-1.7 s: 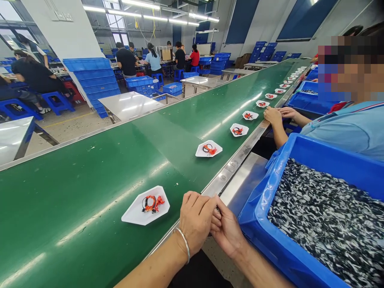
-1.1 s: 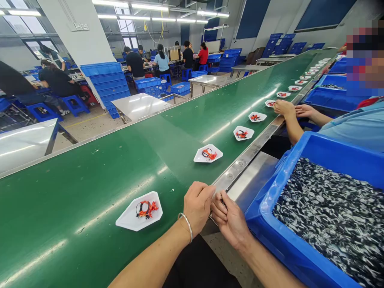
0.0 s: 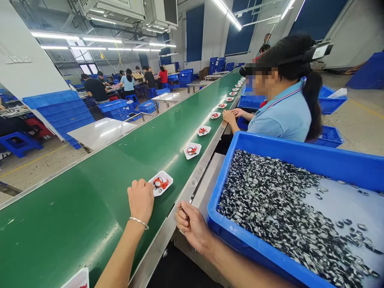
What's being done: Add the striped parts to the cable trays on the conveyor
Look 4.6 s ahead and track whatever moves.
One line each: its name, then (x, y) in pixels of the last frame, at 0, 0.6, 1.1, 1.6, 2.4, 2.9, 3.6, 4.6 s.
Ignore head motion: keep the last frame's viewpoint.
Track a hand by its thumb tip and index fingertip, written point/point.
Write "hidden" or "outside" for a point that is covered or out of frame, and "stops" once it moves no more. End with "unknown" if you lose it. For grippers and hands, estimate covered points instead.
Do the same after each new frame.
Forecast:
small black-and-white striped part: (153, 186) (149, 203) (149, 203) (149, 203) (149, 203) hidden hidden hidden
small black-and-white striped part: hidden hidden hidden hidden (171, 201) (161, 193) hidden (134, 233)
left hand: (155, 186)/(155, 190) (180, 211)/(183, 209) (176, 211)/(181, 209) (178, 210)/(181, 207) (169, 203)/(171, 199) (158, 195)/(161, 193) (162, 201)/(162, 203) (188, 216)/(191, 209)
right hand: (183, 202)/(179, 207) (182, 202)/(174, 199) (183, 201)/(181, 212) (181, 202)/(185, 214) (182, 202)/(177, 204) (182, 201)/(178, 205) (185, 198)/(180, 204) (183, 203)/(183, 206)

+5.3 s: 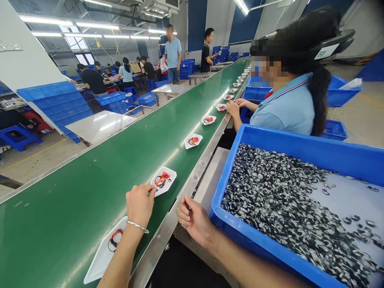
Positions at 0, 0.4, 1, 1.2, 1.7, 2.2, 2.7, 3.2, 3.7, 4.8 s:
small black-and-white striped part: (156, 189) (152, 190) (143, 206) (143, 206) (143, 206) (143, 206) (143, 206) (143, 206) hidden hidden
small black-and-white striped part: hidden hidden hidden hidden hidden hidden hidden hidden (145, 201) (132, 230)
left hand: (154, 188)/(156, 191) (152, 188)/(152, 193) (190, 212)/(191, 203) (189, 213)/(190, 205) (187, 211)/(188, 206) (185, 209)/(187, 204) (185, 209)/(186, 208) (164, 196)/(163, 194) (147, 201)/(145, 204) (189, 210)/(189, 204)
right hand: (186, 195)/(184, 203) (186, 196)/(184, 204) (185, 195)/(183, 197) (184, 198)/(182, 198) (183, 199)/(180, 197) (181, 202)/(179, 198) (182, 201)/(181, 198) (184, 198)/(179, 198) (186, 195)/(180, 198) (185, 198)/(181, 194)

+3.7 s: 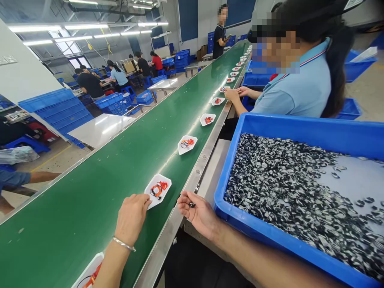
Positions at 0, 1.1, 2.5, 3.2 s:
small black-and-white striped part: (150, 199) (139, 228) hidden hidden
small black-and-white striped part: hidden hidden (160, 184) (150, 203)
left hand: (151, 199)/(150, 202) (193, 205)/(193, 200) (161, 187)/(161, 189) (195, 202)/(197, 198)

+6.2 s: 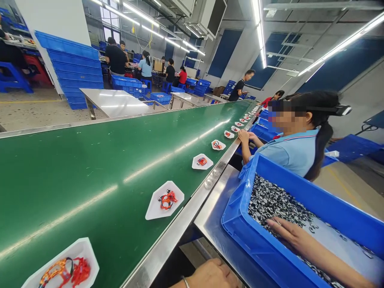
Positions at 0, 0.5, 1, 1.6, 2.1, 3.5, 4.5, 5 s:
second handful of black-and-white striped parts: hidden (284, 221) hidden hidden (205, 212) (202, 221) (200, 221) (200, 218)
left hand: outside/(228, 287) outside outside/(252, 284) (217, 227)/(216, 223) (208, 218)/(209, 214) (208, 234)/(212, 225) (182, 256)/(184, 251) (211, 230)/(207, 226)

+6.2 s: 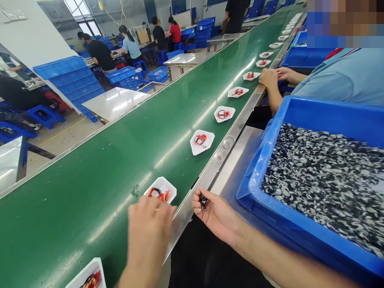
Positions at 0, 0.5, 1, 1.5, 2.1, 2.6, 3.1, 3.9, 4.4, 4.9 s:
second handful of black-and-white striped parts: (203, 201) (206, 197) (208, 193) hidden hidden hidden (218, 188) (218, 187) hidden hidden
small black-and-white striped part: hidden hidden hidden (184, 176) (170, 198) (170, 198) (170, 198) (170, 198) (170, 198) hidden
left hand: (175, 207)/(173, 212) (213, 205)/(211, 196) (214, 205)/(219, 201) (177, 175)/(177, 178) (218, 195)/(221, 185) (222, 192)/(223, 185) (204, 177)/(209, 167) (209, 183)/(208, 180) (225, 195)/(228, 187) (221, 190)/(226, 188)

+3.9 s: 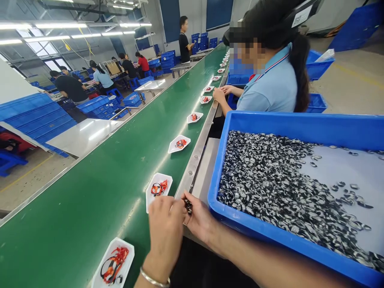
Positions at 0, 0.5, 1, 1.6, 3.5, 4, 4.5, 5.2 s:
left hand: (178, 205)/(178, 201) (191, 214)/(194, 204) (188, 209)/(192, 206) (157, 173)/(158, 177) (189, 214)/(193, 202) (190, 213)/(192, 204) (182, 210)/(186, 204) (149, 192)/(153, 192)
right hand: (183, 191)/(183, 197) (183, 194)/(182, 195) (184, 190)/(188, 204) (185, 188)/(186, 201) (184, 190)/(182, 195) unknown

